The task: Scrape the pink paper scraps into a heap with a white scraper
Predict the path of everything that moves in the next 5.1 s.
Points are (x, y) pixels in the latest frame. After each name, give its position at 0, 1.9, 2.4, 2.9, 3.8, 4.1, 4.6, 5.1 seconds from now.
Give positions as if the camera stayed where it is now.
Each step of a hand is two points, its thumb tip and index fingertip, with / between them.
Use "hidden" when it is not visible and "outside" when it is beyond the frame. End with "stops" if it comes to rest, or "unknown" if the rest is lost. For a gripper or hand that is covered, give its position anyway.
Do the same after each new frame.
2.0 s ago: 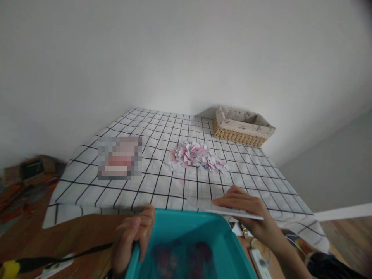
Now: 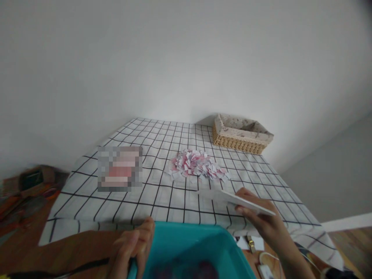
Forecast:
white plastic scraper: (234, 201) (214, 183) (227, 183) (229, 181) (198, 188) (206, 183) (218, 175) (215, 183)
teal plastic bin: (191, 254) hidden (193, 246) stops
right hand: (236, 207)/(230, 211) (216, 187)/(208, 184) (229, 188)/(230, 197) (230, 189)/(231, 199) (202, 193)/(198, 198) (208, 187)/(211, 199) (218, 182)/(220, 190) (219, 189)/(223, 199)

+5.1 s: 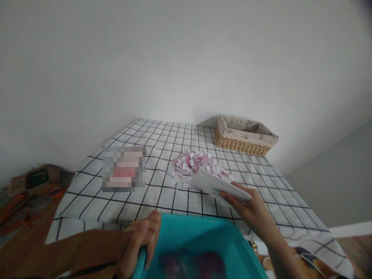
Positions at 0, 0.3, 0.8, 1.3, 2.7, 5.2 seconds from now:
white plastic scraper: (219, 185) (215, 183) (219, 183) (219, 181) (235, 189) (223, 194)
teal plastic bin: (198, 250) (197, 250) (198, 252) (198, 254) (198, 252) (192, 256)
left hand: (150, 219)/(146, 269) (148, 219)/(144, 268) (148, 219)/(143, 270) (147, 218)/(143, 270) (148, 218)/(145, 270) (142, 228)/outside
right hand: (223, 192)/(227, 202) (219, 188)/(223, 197) (220, 190)/(224, 200) (222, 188)/(225, 197) (236, 195)/(239, 206) (226, 199)/(214, 194)

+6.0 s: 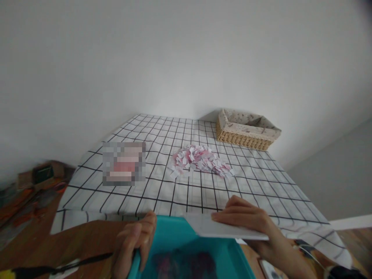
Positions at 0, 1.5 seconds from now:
white plastic scraper: (224, 228) (200, 177)
right hand: (234, 234)/(212, 220) (203, 184)/(192, 180)

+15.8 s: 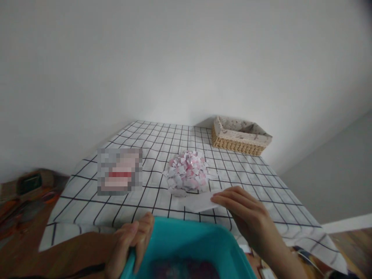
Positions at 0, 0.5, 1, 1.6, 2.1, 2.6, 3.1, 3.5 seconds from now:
white plastic scraper: (208, 201) (204, 174) (219, 174) (208, 187) (203, 188) (199, 181) (205, 183) (213, 194)
right hand: (227, 203)/(211, 201) (217, 176)/(206, 174) (232, 178)/(221, 175) (222, 193)/(208, 192) (218, 193)/(205, 192) (215, 184)/(202, 184) (221, 187)/(208, 186) (232, 197)/(217, 196)

